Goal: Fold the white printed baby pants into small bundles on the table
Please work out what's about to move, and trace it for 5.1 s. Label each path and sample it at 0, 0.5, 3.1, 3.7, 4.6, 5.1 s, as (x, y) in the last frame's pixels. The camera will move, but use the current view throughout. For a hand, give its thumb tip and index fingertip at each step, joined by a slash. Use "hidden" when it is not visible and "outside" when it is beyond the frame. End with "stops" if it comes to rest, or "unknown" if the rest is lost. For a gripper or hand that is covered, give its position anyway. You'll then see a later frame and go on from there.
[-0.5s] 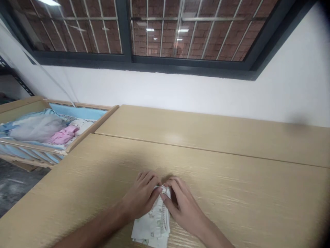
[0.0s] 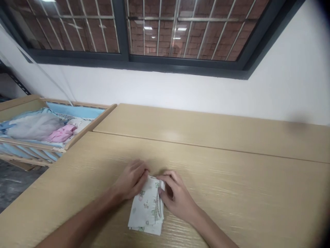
white printed baby pants: (148, 206) (146, 208) hidden (152, 179) (154, 181) (154, 182)
right hand: (162, 189)/(155, 179) (159, 200)/(151, 180) unknown

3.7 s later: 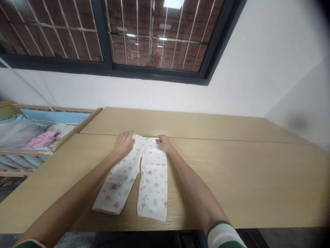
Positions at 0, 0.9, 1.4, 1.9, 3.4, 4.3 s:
white printed baby pants: (137, 165) (138, 165) (139, 166) (138, 166) (119, 176) (133, 174)
left hand: (135, 139)/(135, 137) (173, 217)/(168, 212) (168, 215)/(166, 213) (165, 219)/(166, 218) (122, 223)/(120, 204) (123, 227)/(125, 207)
right hand: (157, 139)/(156, 139) (162, 142)/(163, 139) (159, 139)/(161, 137) (159, 135)/(160, 132) (114, 168)/(113, 157) (135, 222)/(126, 195)

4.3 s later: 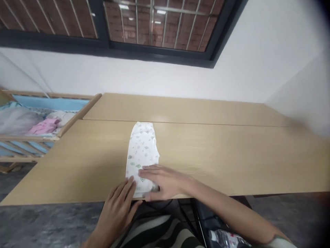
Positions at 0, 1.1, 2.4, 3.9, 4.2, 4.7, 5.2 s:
white printed baby pants: (142, 156) (144, 141) (147, 137) stops
left hand: (137, 198)/(137, 183) (151, 171)/(146, 165) (140, 135)/(138, 129) (144, 147)/(147, 139) stops
right hand: (147, 194)/(138, 173) (136, 158)/(127, 149) (154, 133)/(157, 128) unknown

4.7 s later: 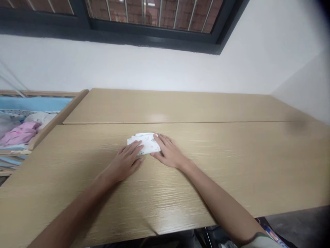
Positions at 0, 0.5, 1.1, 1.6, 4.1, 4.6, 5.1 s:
left hand: (141, 158)/(143, 147) (141, 159)/(145, 146) (141, 159)/(145, 146) (141, 159)/(145, 147) (157, 145)/(162, 162) unknown

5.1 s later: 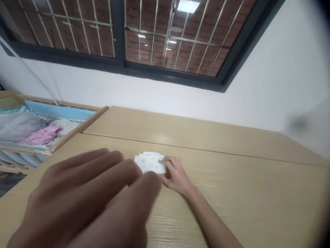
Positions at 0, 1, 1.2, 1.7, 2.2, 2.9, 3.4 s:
white printed baby pants: (150, 163) (150, 164) (149, 165) (150, 164) (145, 177) (138, 176) (136, 189)
left hand: (140, 190)/(156, 192) (138, 172)/(140, 174) (139, 170)/(140, 173) (141, 168)/(142, 166) (137, 180)/(132, 169) (146, 204)/(142, 187) (138, 185)/(123, 180)
right hand: (159, 175)/(160, 163) (157, 176)/(156, 174) (155, 181)/(155, 174) (162, 170)/(156, 165) (150, 159)/(151, 153) (140, 168)/(136, 159) (143, 178)/(142, 169)

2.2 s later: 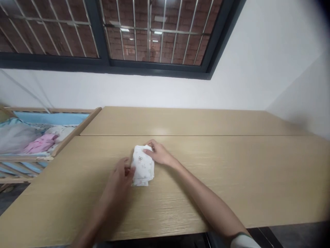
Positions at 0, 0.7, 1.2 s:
white printed baby pants: (143, 165) (138, 166) (137, 176)
left hand: (135, 168)/(131, 160) (147, 186)/(142, 174) (138, 172)/(125, 171)
right hand: (145, 149)/(146, 144) (138, 158)/(134, 151) (141, 166)/(141, 159)

